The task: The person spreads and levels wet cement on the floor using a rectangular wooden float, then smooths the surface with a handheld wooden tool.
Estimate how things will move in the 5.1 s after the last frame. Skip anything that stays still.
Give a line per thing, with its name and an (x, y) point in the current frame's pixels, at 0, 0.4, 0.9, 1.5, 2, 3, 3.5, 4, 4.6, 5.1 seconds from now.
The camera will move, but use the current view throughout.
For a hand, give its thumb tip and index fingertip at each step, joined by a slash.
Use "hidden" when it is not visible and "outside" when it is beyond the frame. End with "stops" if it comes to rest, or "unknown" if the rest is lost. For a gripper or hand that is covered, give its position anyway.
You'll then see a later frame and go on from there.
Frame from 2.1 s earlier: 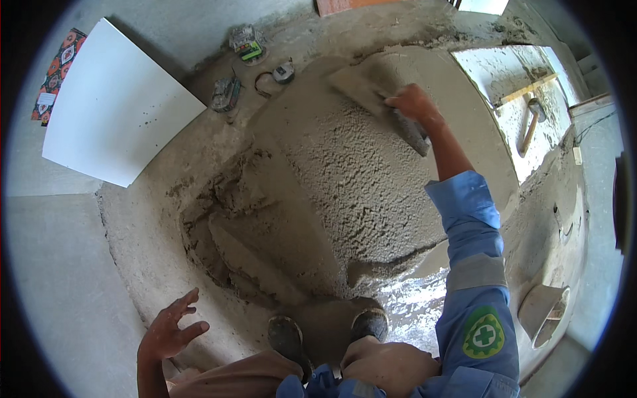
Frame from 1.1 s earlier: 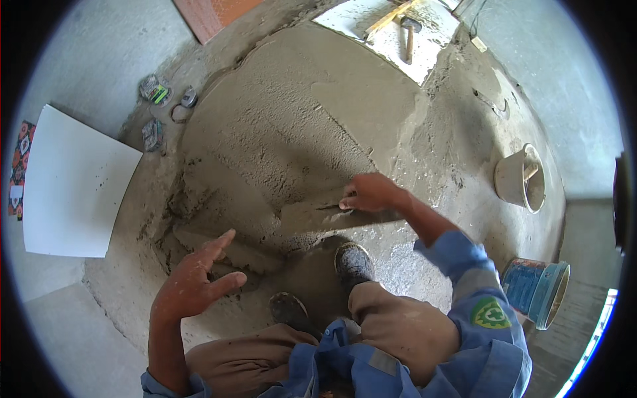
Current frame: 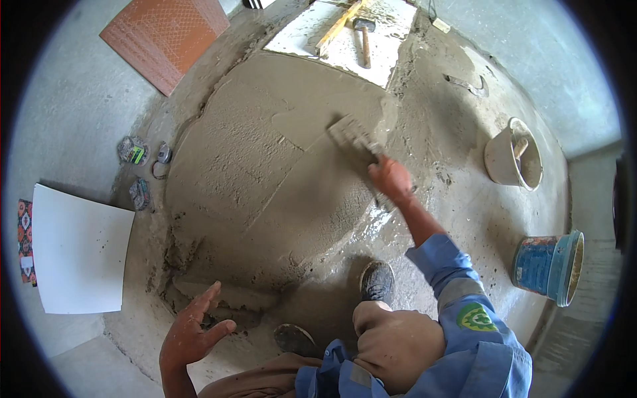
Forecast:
rectangular wooden float: (364, 157) (350, 126) (270, 215) (359, 143) (315, 217) (369, 129) (285, 193) (305, 215) (311, 189) (274, 139)
left hand: (237, 327)/(213, 285) (235, 302)/(212, 270) (241, 289)/(224, 256) (232, 308)/(213, 276) (242, 295)/(224, 263) (240, 292)/(221, 265) (240, 285)/(221, 259) (232, 310)/(215, 272) (231, 316)/(212, 279) (231, 310)/(213, 279)
right hand: (372, 166)/(380, 162) (350, 123)/(361, 122) (281, 224)/(282, 210) (368, 145)/(376, 138) (324, 236)/(328, 224) (374, 127)/(381, 126) (293, 197)/(299, 185) (318, 235)/(325, 224) (326, 199)/(336, 188) (275, 143)/(283, 140)

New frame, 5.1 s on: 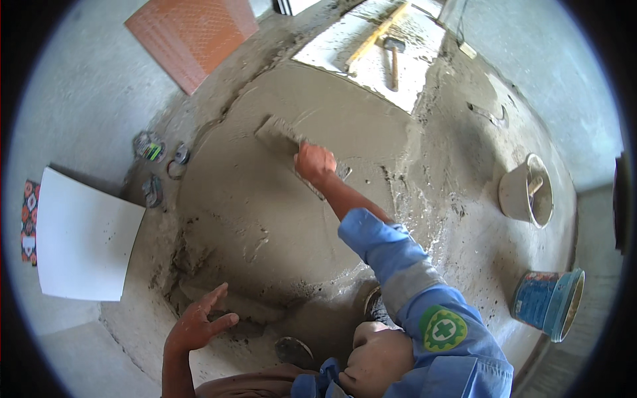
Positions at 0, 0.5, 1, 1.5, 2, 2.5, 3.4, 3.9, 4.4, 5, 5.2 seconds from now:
rectangular wooden float: (297, 152) (419, 164) (381, 169) (413, 162) (315, 133) (273, 212) (344, 124) (229, 195) (258, 130) (294, 166) (292, 220)
left hand: (239, 321)/(223, 288) (243, 319)/(229, 283) (238, 321)/(223, 287) (242, 316)/(226, 284) (236, 326)/(218, 299) (244, 322)/(227, 292) (231, 343)/(213, 312) (229, 351)/(209, 325) (224, 352)/(207, 330) (226, 336)/(210, 313) (232, 322)/(216, 296)
right hand: (297, 156)/(306, 154) (417, 165)/(427, 165) (382, 175)/(392, 170) (414, 162)/(421, 167) (319, 132)/(328, 129) (271, 222)/(275, 210) (342, 120)/(355, 123) (229, 195)/(234, 185) (258, 131)/(259, 133) (300, 169)/(306, 161) (298, 231)/(302, 220)

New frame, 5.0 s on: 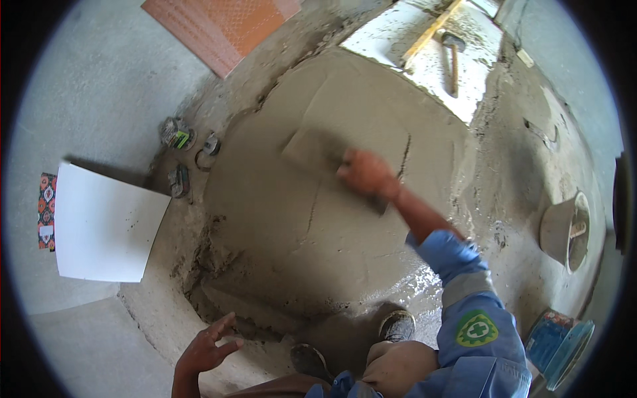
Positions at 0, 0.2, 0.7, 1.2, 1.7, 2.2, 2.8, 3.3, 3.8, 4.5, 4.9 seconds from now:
rectangular wooden float: (336, 167) (328, 230) (455, 191) (403, 149) (311, 90) (363, 113) (452, 187) (300, 222) (406, 210) (319, 251) (375, 215)
left hand: (244, 346)/(229, 317) (252, 335)/(238, 302) (245, 350)/(234, 313) (244, 352)/(231, 315) (232, 380)/(221, 356) (231, 373)/(221, 346) (246, 358)/(232, 320) (244, 363)/(227, 326) (241, 354)/(228, 316) stops
right hand: (343, 172)/(350, 162) (333, 243)/(338, 230) (460, 197)/(468, 197) (397, 138)/(395, 155) (302, 84)/(311, 90) (351, 107)/(363, 114) (459, 190)/(455, 189) (299, 229)/(307, 212) (409, 223)/(416, 206) (320, 273)/(324, 248) (367, 230)/(376, 218)

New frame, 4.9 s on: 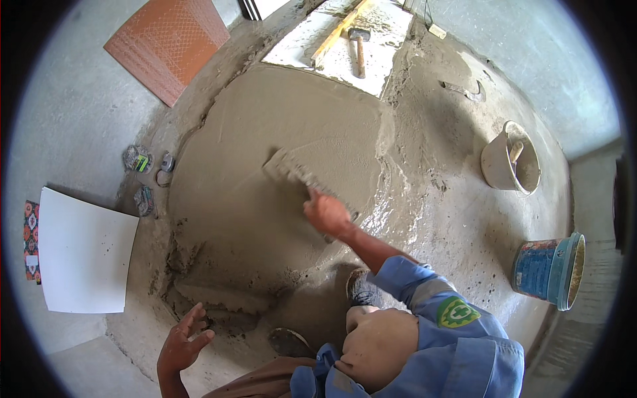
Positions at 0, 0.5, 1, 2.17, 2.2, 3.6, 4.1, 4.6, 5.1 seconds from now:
rectangular wooden float: (311, 191) (346, 152) (301, 160) (251, 160) (261, 153) (441, 226) (446, 233) (439, 227) (439, 227)
left hand: (212, 335)/(197, 307) (216, 335)/(200, 307) (209, 337)/(193, 313) (216, 335)/(197, 313) (215, 334)/(197, 313) (234, 309)/(219, 280) (233, 258)/(218, 236) (372, 353)/(353, 322) (218, 251)/(208, 238)
right hand: (307, 205)/(314, 195) (350, 160)/(357, 150) (298, 164)/(304, 160) (246, 170)/(252, 166) (252, 160)/(258, 157) (444, 232)/(450, 233) (449, 237)/(452, 239) (403, 284)/(397, 286) (421, 374)/(419, 377)

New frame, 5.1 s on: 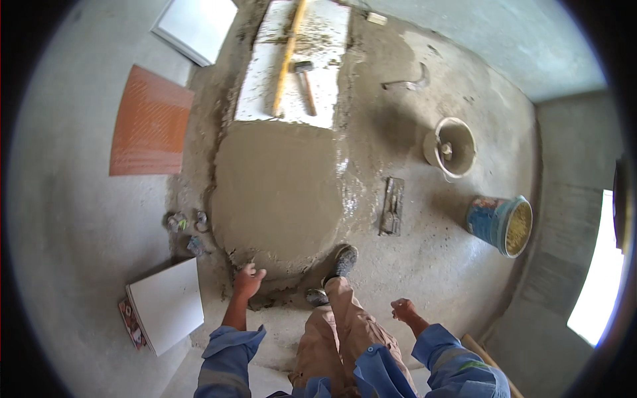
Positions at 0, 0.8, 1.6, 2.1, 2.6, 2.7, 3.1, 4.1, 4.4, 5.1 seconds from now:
beige cement bucket: (450, 147) (450, 147) (450, 147) (450, 147) (441, 148) (436, 151) (406, 155) (307, 248) (300, 254) (301, 249)
metal trowel with wooden handle: (446, 150) (446, 150) (446, 150) (441, 153) (449, 152) (447, 149) (406, 133) (312, 224) (307, 240) (305, 242)
left hand: (263, 272)/(251, 265) (304, 299)/(292, 288) (419, 238)/(404, 229) (415, 206)/(398, 205) (424, 141)/(415, 136) (416, 144)/(413, 138) (380, 145)/(378, 130) (293, 245)/(281, 241) (294, 253)/(279, 251) (288, 262)/(275, 264)
right hand: (389, 303)/(391, 305) (398, 322)/(396, 325) (448, 223)/(447, 230) (429, 153)/(432, 160) (453, 174)/(455, 161) (453, 172)/(456, 155) (415, 147)/(414, 133) (315, 220)/(322, 217) (303, 238)/(309, 238) (314, 237)/(319, 233)

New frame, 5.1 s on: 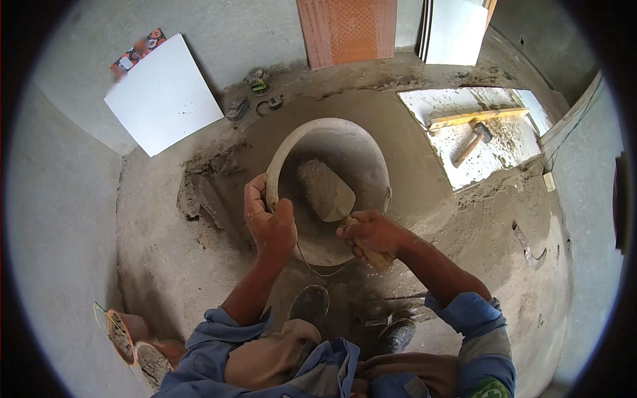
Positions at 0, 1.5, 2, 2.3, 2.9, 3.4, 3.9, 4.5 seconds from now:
beige cement bucket: (328, 191) (228, 245) (184, 317) (177, 321) (178, 340) (177, 332) (178, 331) (177, 326)
metal trowel with wooden handle: (336, 204) (379, 136) (387, 112) (361, 108) (303, 123) (382, 117) (328, 131) (376, 128)
left hand: (282, 200)/(271, 178) (176, 254)/(169, 236) (146, 333)/(139, 326) (162, 346)/(151, 340) (146, 349)/(146, 349) (153, 337)/(146, 329) (159, 345)/(149, 338) (165, 342)/(154, 337)
right hand: (338, 232)/(346, 238) (377, 157)/(379, 162) (379, 119)/(380, 123) (356, 116)/(357, 120) (301, 138)/(304, 141) (378, 125)/(378, 129) (322, 145)/(325, 149) (372, 141)/(376, 146)

